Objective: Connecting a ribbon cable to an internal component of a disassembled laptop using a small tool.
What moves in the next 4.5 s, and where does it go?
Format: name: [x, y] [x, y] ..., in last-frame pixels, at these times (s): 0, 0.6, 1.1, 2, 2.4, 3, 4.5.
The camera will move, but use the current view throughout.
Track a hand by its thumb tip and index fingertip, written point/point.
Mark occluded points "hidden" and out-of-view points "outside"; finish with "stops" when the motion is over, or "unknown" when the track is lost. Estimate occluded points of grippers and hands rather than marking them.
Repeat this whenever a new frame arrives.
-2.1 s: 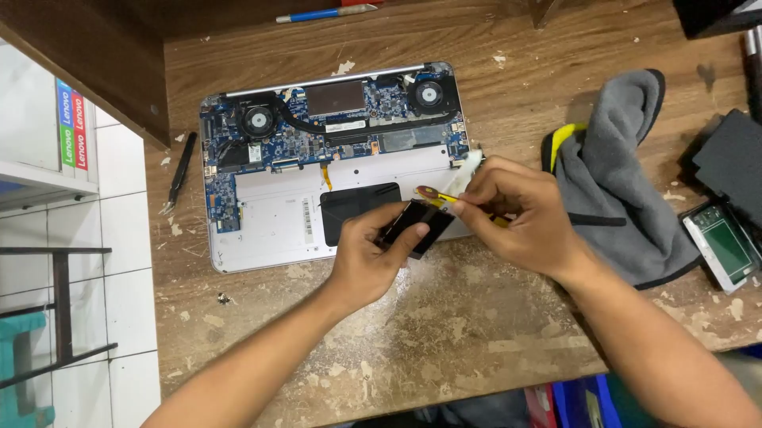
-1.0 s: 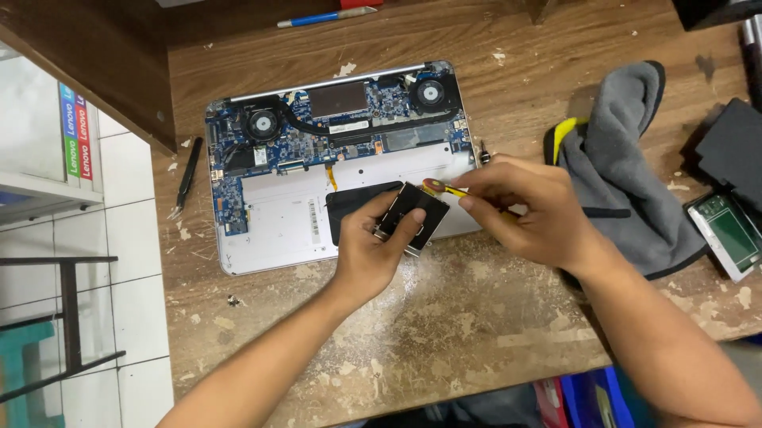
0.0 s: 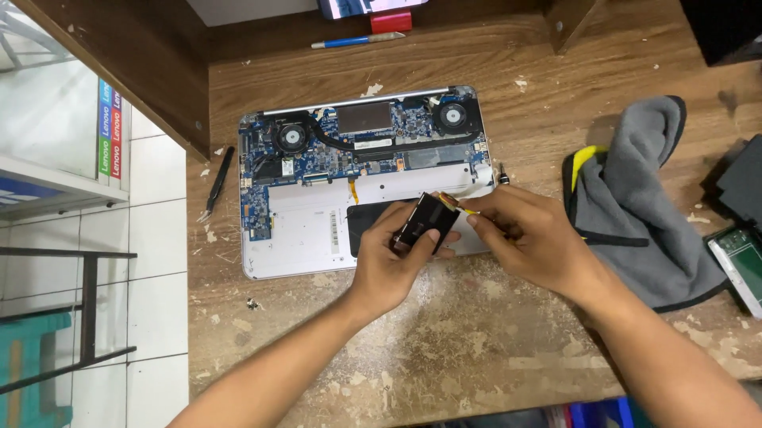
black rectangular module with white ribbon cable: [426, 221] [434, 234] [429, 229] [425, 228] [435, 232] [435, 236] [432, 242]
small yellow-handled brush tool: [470, 212] [461, 215] [467, 215] [488, 203] [488, 218] [479, 223] [468, 229]
left hand: [441, 232]/[444, 210] [444, 242]/[455, 220] [442, 241]/[448, 222] [437, 233]/[438, 210] [442, 239]/[446, 229] [447, 236]/[438, 259] [445, 233]/[440, 242]
right hand: [472, 217]/[460, 210] [465, 218]/[455, 212] [466, 218]/[461, 208] [490, 206]/[490, 197] [492, 226]/[484, 214] [481, 221]/[473, 220] [471, 231]/[463, 229]

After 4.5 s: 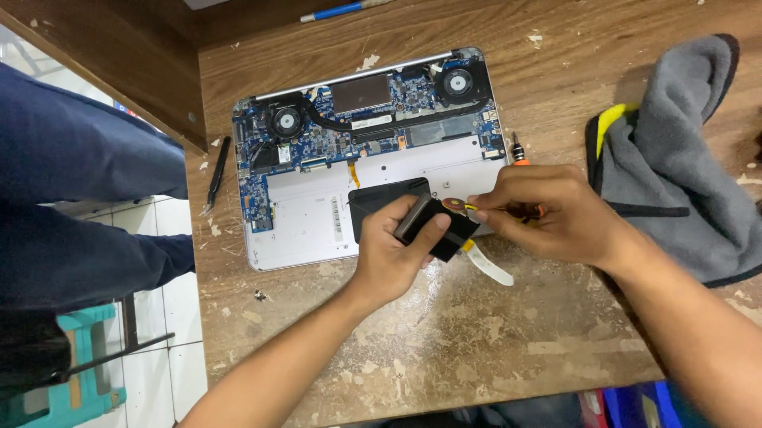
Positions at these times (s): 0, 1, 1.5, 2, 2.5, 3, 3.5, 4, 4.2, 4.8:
small yellow-handled brush tool: [475, 209] [478, 187] [478, 207] [466, 200] [464, 195] [463, 195] [475, 183] [479, 185] [470, 193] [464, 203]
right hand: [479, 211]/[469, 209] [480, 189]/[476, 187] [479, 190]/[459, 193] [475, 206]/[464, 200] [475, 203]/[465, 200] [480, 205]/[468, 201] [489, 190]/[479, 187] [480, 184]/[474, 182] [472, 192]/[468, 191] [467, 201]/[465, 201]

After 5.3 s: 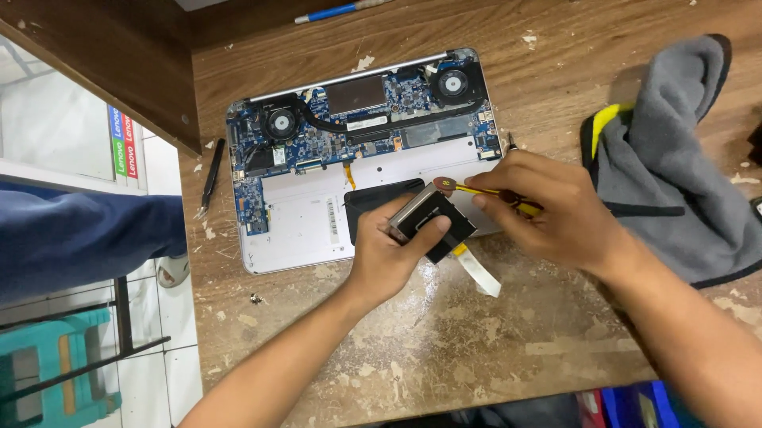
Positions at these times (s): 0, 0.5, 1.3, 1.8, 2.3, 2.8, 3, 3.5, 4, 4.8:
black rectangular module with white ribbon cable: [431, 221] [422, 222] [448, 233] [429, 237] [427, 235] [427, 230] [426, 234] [427, 231] [432, 228] [438, 241]
small yellow-handled brush tool: [476, 191] [470, 195] [482, 194] [477, 214] [464, 208] [470, 194] [464, 205] [468, 203] [483, 203] [470, 219]
left hand: [447, 221]/[441, 214] [439, 218]/[434, 204] [462, 240]/[462, 246] [445, 227]/[451, 201] [442, 224]/[448, 204] [440, 224]/[444, 199] [441, 226]/[446, 199] [442, 225]/[448, 200] [447, 228]/[451, 201] [458, 244]/[465, 229]
right hand: [473, 190]/[464, 183] [479, 199]/[478, 197] [487, 195]/[490, 191] [488, 212]/[486, 206] [477, 208]/[481, 209] [480, 191]/[485, 196] [476, 208]/[476, 206] [475, 207]/[475, 204] [484, 203]/[500, 206] [470, 218]/[483, 213]

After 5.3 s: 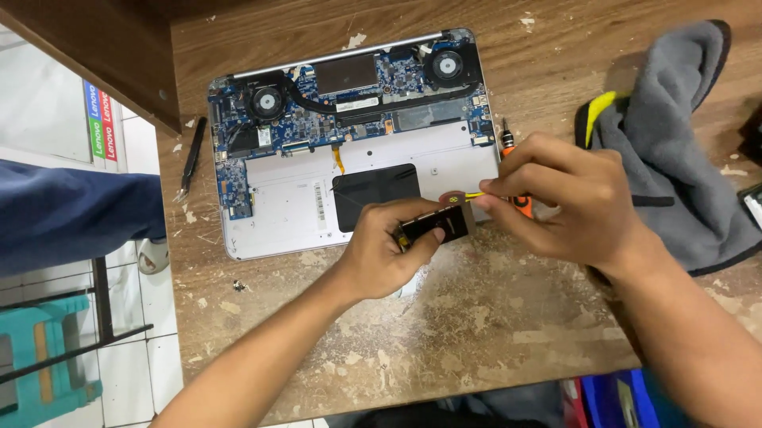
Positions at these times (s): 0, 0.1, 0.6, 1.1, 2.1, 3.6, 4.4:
black rectangular module with white ribbon cable: [436, 225] [433, 225] [427, 227] [424, 212] [424, 218] [432, 227] [431, 226]
small yellow-handled brush tool: [477, 195] [476, 196] [460, 204] [471, 190] [462, 200] [457, 186] [450, 200]
left hand: [438, 232]/[453, 222] [435, 230]/[448, 218] [432, 217]/[428, 203] [431, 213]/[421, 200] [424, 217]/[426, 204] [443, 227]/[442, 213] [433, 222]/[428, 208]
right hand: [476, 194]/[496, 199] [474, 198]/[488, 197] [458, 211]/[473, 207] [469, 192]/[484, 194] [465, 199]/[479, 210] [456, 187]/[469, 195] [468, 200]/[473, 219]

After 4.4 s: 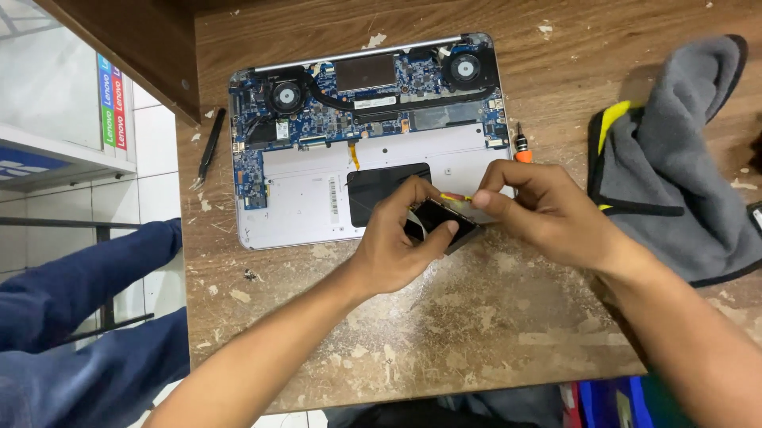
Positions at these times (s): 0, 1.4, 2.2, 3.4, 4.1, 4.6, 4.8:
black rectangular module with white ribbon cable: [444, 224] [437, 217] [434, 213] [432, 211] stops
small yellow-handled brush tool: [464, 199] [461, 202] [466, 197] [473, 191] [473, 189] [470, 185] [478, 177]
left hand: [446, 220]/[442, 206] [444, 215]/[438, 203] [443, 211]/[434, 200] [441, 206]/[428, 202] [440, 203]/[426, 202] [438, 202]/[430, 194] [437, 202]/[429, 196]
right hand: [483, 199]/[487, 217] [472, 198]/[482, 219] [480, 195]/[490, 220] [484, 185]/[492, 211] [478, 183]/[478, 199] [477, 180]/[475, 196] [485, 170]/[487, 187]

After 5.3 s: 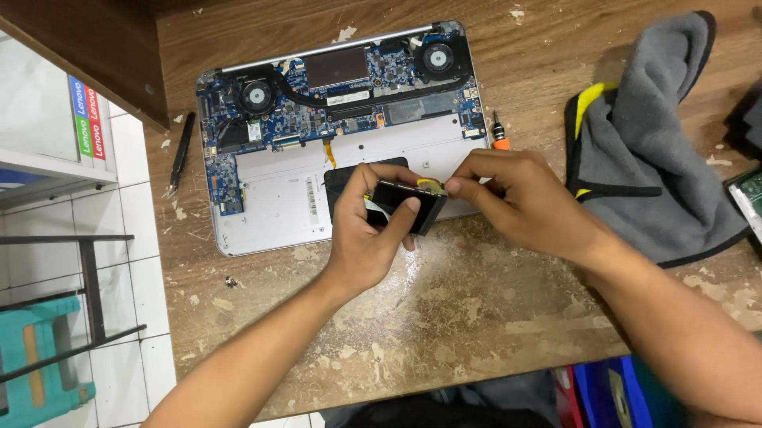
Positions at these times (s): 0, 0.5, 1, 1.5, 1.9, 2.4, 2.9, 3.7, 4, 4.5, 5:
small yellow-handled brush tool: [442, 185] [446, 177] [450, 174] [448, 189] [453, 178] [446, 188] [450, 174] [454, 175] [455, 175] [454, 184] [462, 197]
left hand: [415, 198]/[407, 191] [415, 197]/[405, 194] [413, 197]/[405, 190] [415, 194]/[403, 195] [412, 194]/[396, 196] [415, 195]/[406, 194] [409, 196]/[402, 190] [409, 196]/[400, 193] [408, 194]/[392, 197] [405, 193]/[388, 197] [415, 207]/[386, 202]
right hand: [452, 180]/[451, 197] [452, 172]/[454, 187] [456, 169]/[461, 184] [444, 186]/[454, 192] [450, 173]/[464, 180] [447, 180]/[460, 188] [451, 169]/[465, 179] [452, 169]/[468, 177] [454, 169]/[467, 180] [452, 179]/[466, 185] [452, 190]/[466, 201]

